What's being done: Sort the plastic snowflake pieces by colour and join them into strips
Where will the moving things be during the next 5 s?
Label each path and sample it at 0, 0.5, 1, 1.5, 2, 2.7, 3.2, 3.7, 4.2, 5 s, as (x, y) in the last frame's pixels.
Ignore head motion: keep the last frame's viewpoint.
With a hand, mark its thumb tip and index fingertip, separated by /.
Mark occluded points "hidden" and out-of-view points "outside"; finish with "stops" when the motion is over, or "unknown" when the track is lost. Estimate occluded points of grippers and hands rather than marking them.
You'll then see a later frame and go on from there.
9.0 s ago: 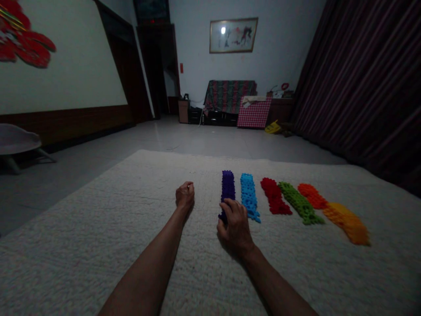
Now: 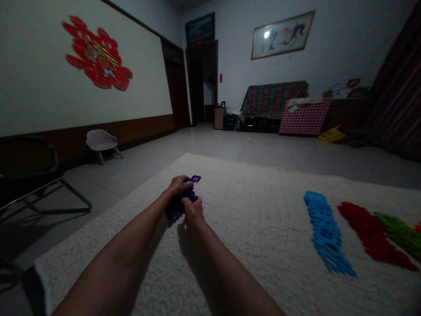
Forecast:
bunch of blue snowflake pieces: (325, 231) (325, 231) (325, 231) (325, 231) (329, 219) (320, 219) (324, 220) (328, 221) (325, 222) (251, 207)
left hand: (192, 183)/(190, 180) (188, 183)/(188, 179) (212, 193)/(214, 192) (247, 209)/(248, 212) (296, 201)/(294, 195) (322, 199)/(319, 198) (328, 204)/(324, 202) (329, 208)/(323, 210) (322, 209)/(317, 214) (261, 198)/(252, 201)

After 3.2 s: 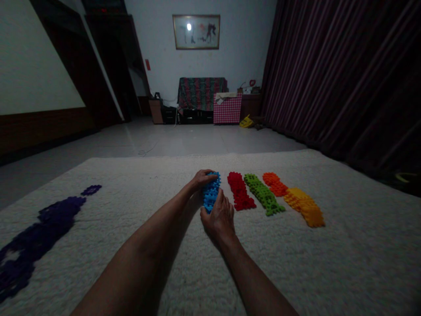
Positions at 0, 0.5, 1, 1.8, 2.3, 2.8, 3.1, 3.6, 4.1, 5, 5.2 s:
bunch of blue snowflake pieces: (211, 192) (211, 192) (207, 195) (138, 205) (88, 207) (63, 220) (63, 229) stops
left hand: (217, 177)/(217, 176) (214, 181)/(213, 183) (209, 184)/(208, 188) (153, 191)/(148, 197) unknown
right hand: (206, 207)/(220, 189) (206, 206)/(220, 186) (202, 208)/(217, 186) (135, 221)/(155, 197) (76, 229)/(107, 202) (31, 247)/(53, 221) (72, 245)/(67, 233) (214, 206)/(210, 194) (248, 207)/(256, 195) (238, 205)/(246, 190) (238, 206)/(248, 191)

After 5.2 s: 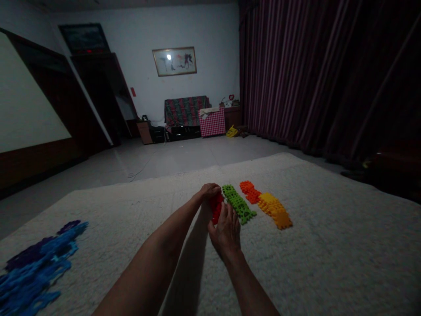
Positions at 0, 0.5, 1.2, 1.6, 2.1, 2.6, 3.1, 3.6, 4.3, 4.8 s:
bunch of red snowflake pieces: (216, 206) (216, 208) (211, 211) (187, 228) (116, 239) (39, 263) (20, 291) stops
left hand: (219, 188)/(220, 191) (219, 192)/(220, 193) (209, 200)/(211, 196) (185, 213)/(184, 209) (116, 222)/(121, 219) (32, 232)/(38, 229) (39, 240)/(48, 231) (145, 222)/(152, 216) (218, 197)/(217, 191) (232, 185)/(226, 182)
right hand: (215, 219)/(223, 202) (214, 219)/(226, 202) (209, 222)/(217, 201) (181, 242)/(186, 216) (100, 262)/(117, 242) (19, 280)/(41, 266) (46, 283)/(49, 268) (217, 220)/(218, 207) (236, 215)/(243, 200) (235, 215)/(242, 200)

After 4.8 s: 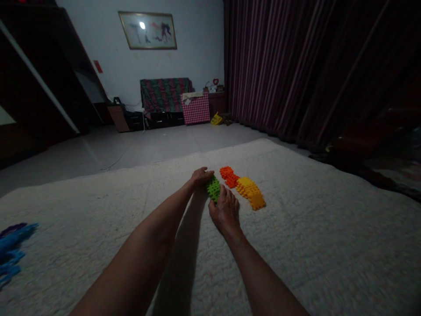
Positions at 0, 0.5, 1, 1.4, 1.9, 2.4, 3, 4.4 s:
bunch of green snowflake pieces: (214, 189) (216, 188) (215, 192) (197, 206) (93, 242) outside outside outside
left hand: (213, 171)/(207, 168) (220, 178)/(217, 172) (214, 181)/(213, 176) (193, 193)/(193, 187) (89, 227)/(99, 216) outside (140, 217)/(145, 208) unknown
right hand: (214, 200)/(221, 185) (214, 200)/(224, 183) (213, 201)/(221, 182) (190, 215)/(199, 194) (69, 260)/(91, 232) outside (182, 203)/(182, 190) (240, 190)/(252, 177)

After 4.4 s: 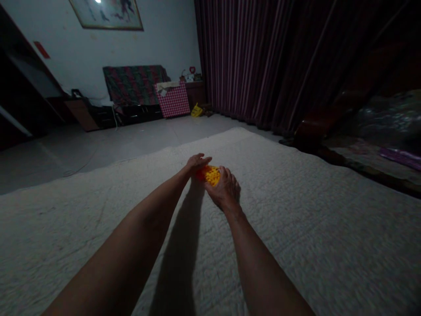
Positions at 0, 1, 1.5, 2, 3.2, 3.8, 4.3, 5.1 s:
bunch of yellow and orange snowflake pieces: (209, 176) (182, 189) (121, 223) (10, 289) (56, 269) (46, 277) (45, 276) outside
right hand: (208, 182)/(220, 167) (185, 196)/(188, 177) (115, 234)/(127, 205) outside/(4, 261) (73, 256)/(81, 244) stops

